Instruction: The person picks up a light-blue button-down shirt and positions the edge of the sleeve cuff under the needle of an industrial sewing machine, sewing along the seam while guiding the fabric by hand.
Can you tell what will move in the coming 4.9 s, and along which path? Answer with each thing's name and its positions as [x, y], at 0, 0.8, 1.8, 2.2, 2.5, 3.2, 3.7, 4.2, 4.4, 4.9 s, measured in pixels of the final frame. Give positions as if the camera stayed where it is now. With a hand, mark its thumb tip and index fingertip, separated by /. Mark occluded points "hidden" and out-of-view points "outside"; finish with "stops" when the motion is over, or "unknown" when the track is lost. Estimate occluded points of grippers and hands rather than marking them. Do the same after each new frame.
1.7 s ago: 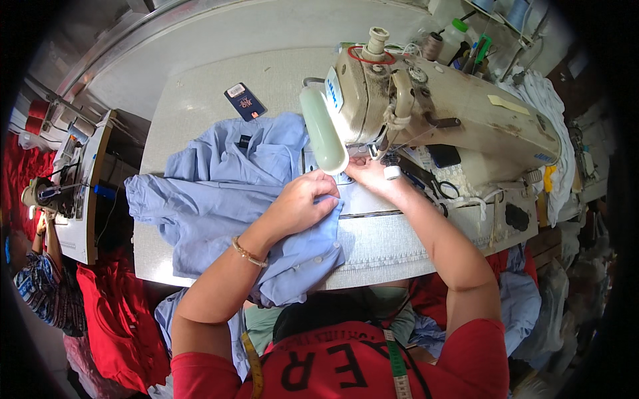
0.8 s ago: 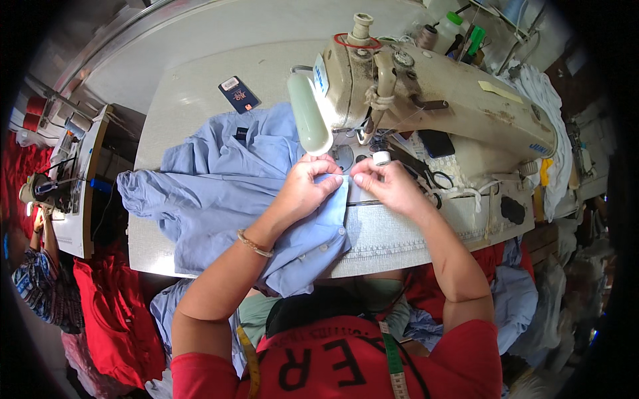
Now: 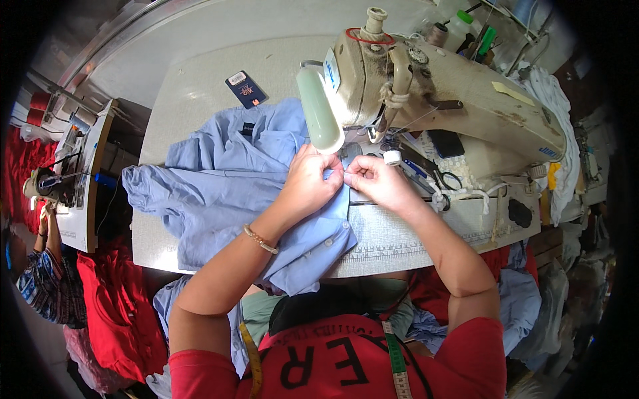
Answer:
left hand: [338, 174]/[335, 171] [334, 172]/[331, 169] [330, 150]/[326, 150] [333, 149]/[327, 147] [330, 150]/[327, 149] [338, 191]/[339, 167] stops
right hand: [347, 182]/[350, 179] [361, 196]/[350, 185] [367, 180]/[348, 168] [367, 180]/[348, 167] [366, 179]/[348, 166] [367, 180]/[350, 165] [391, 185]/[378, 169] [502, 185]/[512, 172] [497, 188]/[511, 173] [499, 192]/[509, 173]

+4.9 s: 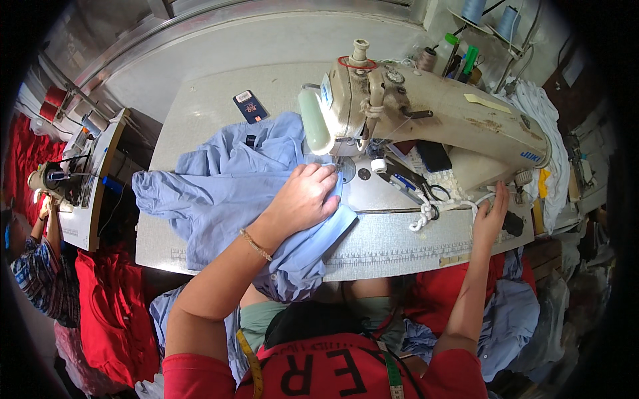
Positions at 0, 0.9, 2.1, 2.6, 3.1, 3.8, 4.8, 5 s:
light-blue button-down shirt: [246, 193] [245, 194] [246, 198] [221, 220] [220, 226] [221, 222] stops
black thread snips: [399, 184] [399, 184] [399, 184] [399, 184] [385, 172] [330, 210] [324, 210] [323, 209]
left hand: [335, 199]/[335, 177] [335, 206]/[336, 183] [348, 230]/[340, 193] [306, 284]/[308, 240] [304, 216]/[300, 205] [308, 220]/[306, 214] stops
right hand: [488, 203]/[497, 184] [488, 204]/[498, 183] [546, 154]/[542, 149] [548, 162]/[547, 158] [397, 182]/[390, 165] [341, 217]/[340, 207] [333, 217]/[333, 208] [333, 216]/[334, 207]

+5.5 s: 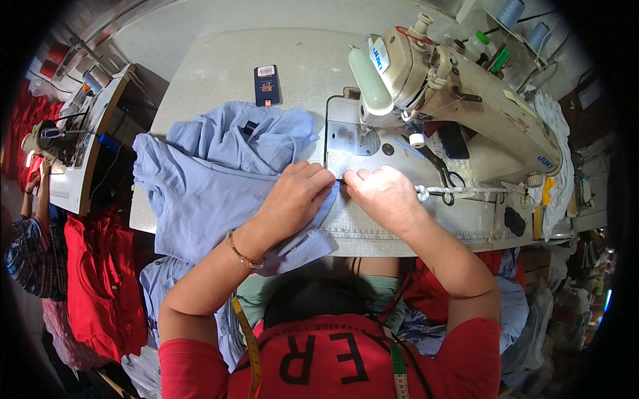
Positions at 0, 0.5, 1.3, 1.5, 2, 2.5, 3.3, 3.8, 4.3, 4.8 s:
black thread snips: [342, 182] [344, 181] [372, 183] [377, 194] [348, 188] [364, 207] [363, 215] [357, 211] [363, 222] [367, 221]
left hand: [327, 191]/[328, 183] [328, 191]/[328, 185] [328, 209]/[317, 204] [321, 206]/[319, 202] [331, 209]/[330, 206] [327, 184]/[331, 185] [331, 183]/[337, 181] stops
right hand: [355, 190]/[356, 183] [351, 190]/[357, 184] [373, 190]/[374, 177] [372, 204]/[368, 189] [333, 197]/[334, 177] [354, 215]/[351, 207] [346, 203]/[343, 207] [340, 197]/[337, 203] [346, 193]/[345, 207] [350, 191]/[348, 208]

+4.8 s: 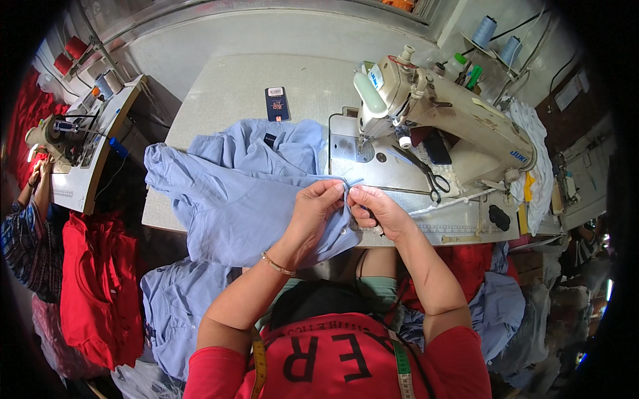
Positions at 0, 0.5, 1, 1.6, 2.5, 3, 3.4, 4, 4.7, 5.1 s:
light-blue button-down shirt: [248, 190] [247, 189] [247, 189] [251, 191] [258, 197] [246, 185] [227, 113] [283, 158] [273, 136] [270, 140]
black thread snips: [368, 212] [369, 213] [392, 168] [396, 179] [402, 182] stops
right hand: [352, 190]/[351, 205] [352, 189]/[352, 205] [389, 175]/[390, 170] [389, 184]/[392, 170] [338, 248]/[315, 226] [292, 245]/[282, 226] [254, 163]/[240, 165] [341, 169]/[333, 157] [346, 191]/[347, 179] [348, 193]/[349, 184]

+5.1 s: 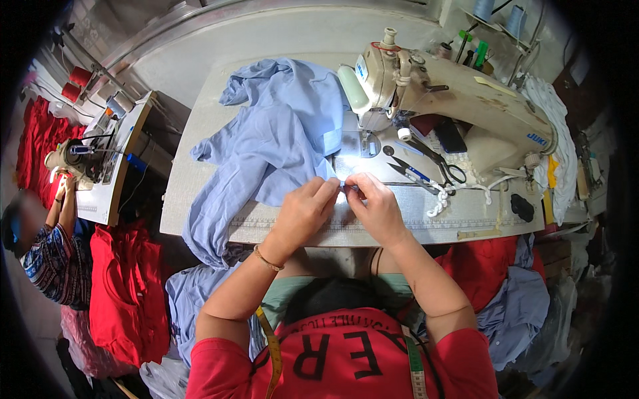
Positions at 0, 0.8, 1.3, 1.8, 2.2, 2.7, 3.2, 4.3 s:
small light-blue fabric strip: hidden [323, 196] [329, 200] [341, 205] [341, 205] [341, 205] [341, 205] [333, 208]
left hand: [332, 194]/[334, 187] [325, 203]/[325, 192] [313, 200]/[317, 191] [315, 199]/[315, 194] [316, 198]/[317, 192] [306, 197]/[307, 191] [313, 197]/[313, 190] [311, 210]/[311, 204]
right hand: [351, 192]/[351, 182] [335, 206]/[328, 194] [343, 204]/[334, 187] [372, 180]/[367, 165] [352, 195]/[358, 171] [321, 146]/[328, 126] [338, 186]/[331, 174] [345, 205]/[342, 186]

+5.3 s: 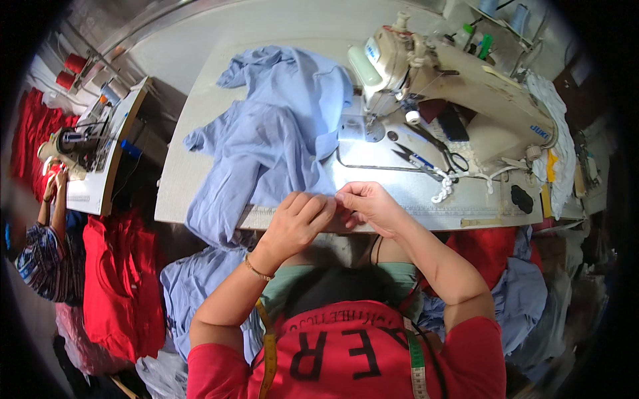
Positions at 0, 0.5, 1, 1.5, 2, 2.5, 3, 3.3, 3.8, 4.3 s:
light-blue button-down shirt: [270, 138] [277, 122] [281, 109] [281, 109] [280, 110] [280, 103] stops
small light-blue fabric strip: [336, 199] [372, 151] [374, 140] [371, 137] [370, 135] hidden hidden hidden hidden hidden
left hand: [321, 219]/[333, 202] [346, 170]/[361, 160] [350, 162]/[363, 155] [349, 164]/[363, 155] [357, 153]/[358, 141] [357, 143]/[358, 127] [357, 136]/[361, 124] [357, 134]/[361, 122] [356, 140]/[361, 131] [356, 143]/[364, 135]
right hand: [339, 194]/[333, 202] [364, 156]/[364, 168] [376, 156]/[376, 159] [383, 168]/[374, 158] [383, 168]/[375, 158] [383, 159]/[374, 148] [389, 156]/[375, 139] stops

